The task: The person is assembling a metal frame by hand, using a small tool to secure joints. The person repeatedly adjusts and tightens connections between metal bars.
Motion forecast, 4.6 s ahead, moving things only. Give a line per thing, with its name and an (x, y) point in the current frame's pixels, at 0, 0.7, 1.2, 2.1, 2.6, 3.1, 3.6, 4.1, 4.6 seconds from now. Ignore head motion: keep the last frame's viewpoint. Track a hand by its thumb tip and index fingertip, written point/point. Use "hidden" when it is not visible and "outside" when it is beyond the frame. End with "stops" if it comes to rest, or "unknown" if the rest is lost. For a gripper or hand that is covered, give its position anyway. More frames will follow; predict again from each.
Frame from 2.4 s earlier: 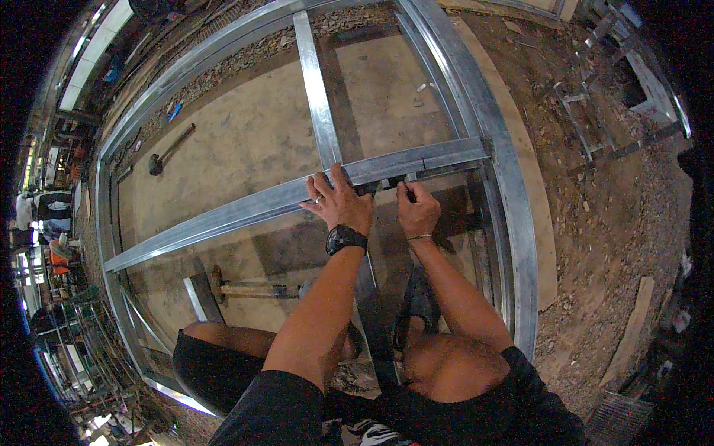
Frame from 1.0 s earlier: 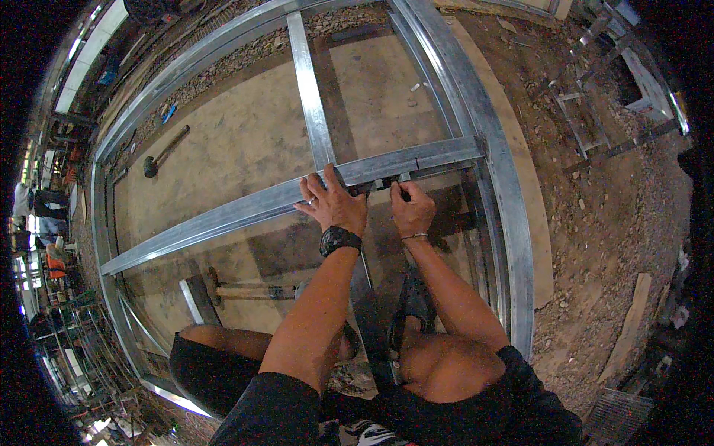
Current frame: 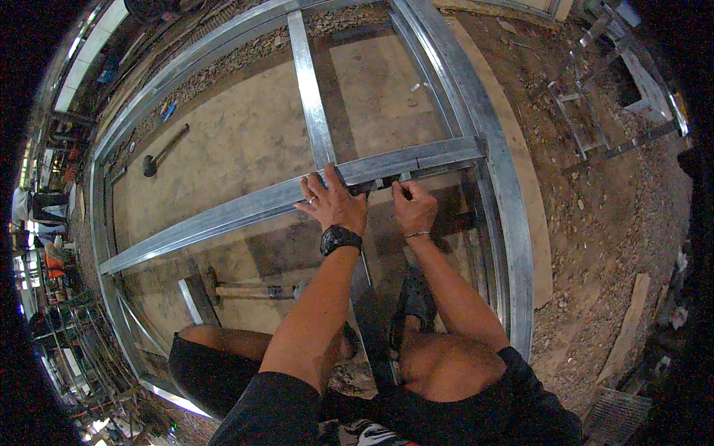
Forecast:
small silver metal bracket: (379, 183) (379, 186) (379, 183) (333, 197) (291, 212) (318, 202) hidden hidden hidden
small silver metal bracket: (405, 176) (405, 179) (405, 176) (396, 180) (373, 186) stops
left hand: (363, 196)/(327, 166) (363, 200)/(328, 168) (363, 197)/(328, 165) (344, 192)/(334, 184) (299, 207)/(291, 194) (353, 202)/(312, 177) (352, 200)/(311, 177) (355, 196)/(313, 177) (350, 199)/(305, 181)
right hand: (393, 183)/(400, 185) (394, 186)/(400, 189) (394, 183)/(401, 184) (383, 186)/(391, 186) (364, 194)/(370, 195) (363, 195)/(368, 194) (364, 197)/(366, 196) (373, 201)/(374, 199) (371, 212)/(373, 203)

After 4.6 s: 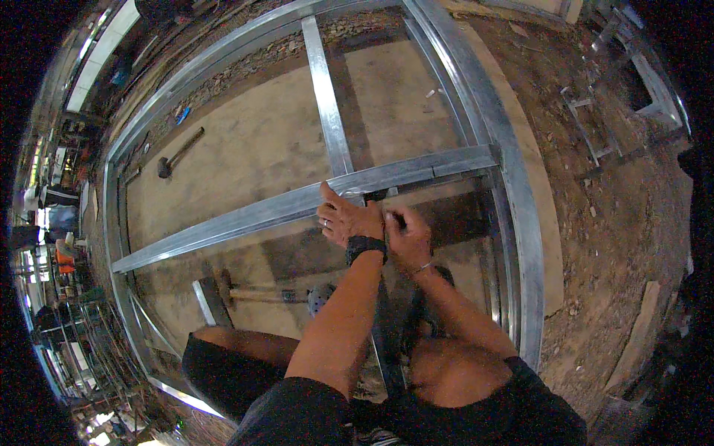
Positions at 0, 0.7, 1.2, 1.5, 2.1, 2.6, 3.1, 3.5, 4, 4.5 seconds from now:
small silver metal bracket: hidden hidden hidden hidden (367, 184) (415, 213) (447, 234) (452, 234) (457, 233) (434, 189)
left hand: (367, 205)/(322, 186) (364, 199)/(324, 176) (373, 194)/(333, 175) (374, 189)/(329, 173) (336, 212)/(306, 189) (345, 215)/(324, 185) (368, 205)/(337, 169) stops
right hand: (387, 218)/(389, 209) (349, 199)/(339, 194) (352, 196)/(347, 194) (348, 193)/(344, 188) (361, 162)/(357, 151) (404, 240)/(400, 229) (442, 231)/(451, 223) (451, 223)/(453, 226) (443, 233)/(460, 223) (421, 193)/(442, 178)

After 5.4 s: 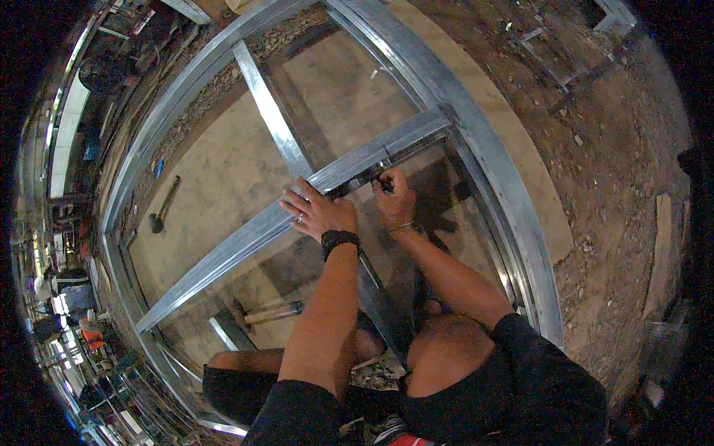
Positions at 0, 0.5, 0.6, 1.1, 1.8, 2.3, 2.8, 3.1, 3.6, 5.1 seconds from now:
small silver metal bracket: (383, 169) (369, 172) (371, 169) (367, 169) (367, 171) (368, 171) (369, 171) (369, 171) (371, 169) (375, 168)
right hand: (374, 182)/(384, 175) (367, 181)/(372, 179) (364, 182)/(370, 178) (359, 185)/(366, 181) (360, 186)/(365, 182) (362, 186)/(366, 182) (362, 186)/(367, 182) (363, 185)/(369, 181) stops

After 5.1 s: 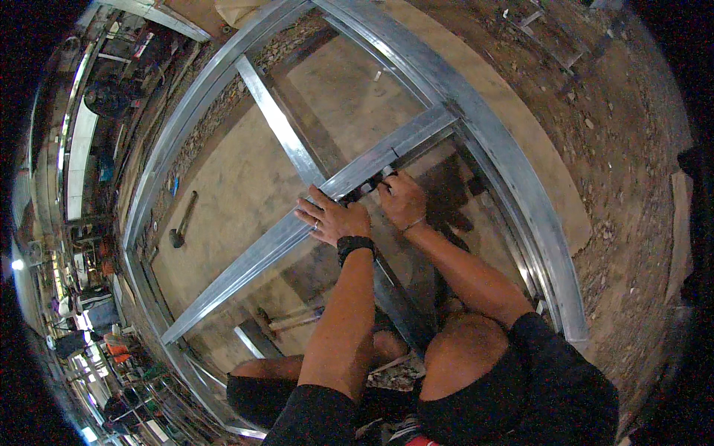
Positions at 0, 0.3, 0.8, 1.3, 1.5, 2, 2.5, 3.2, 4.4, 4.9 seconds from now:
small silver metal bracket: (387, 171) (388, 171) (391, 170) (390, 171) (390, 169) (390, 171) (391, 171) (391, 171) (389, 171) (411, 159)
right hand: (381, 185)/(386, 182) (380, 186)/(387, 184) (383, 185)/(389, 181) (384, 185)/(390, 183) (384, 185)/(390, 182) (385, 185)/(391, 182) (384, 185)/(391, 182) (383, 186)/(390, 181) (382, 186)/(388, 184) (408, 166)/(414, 162)

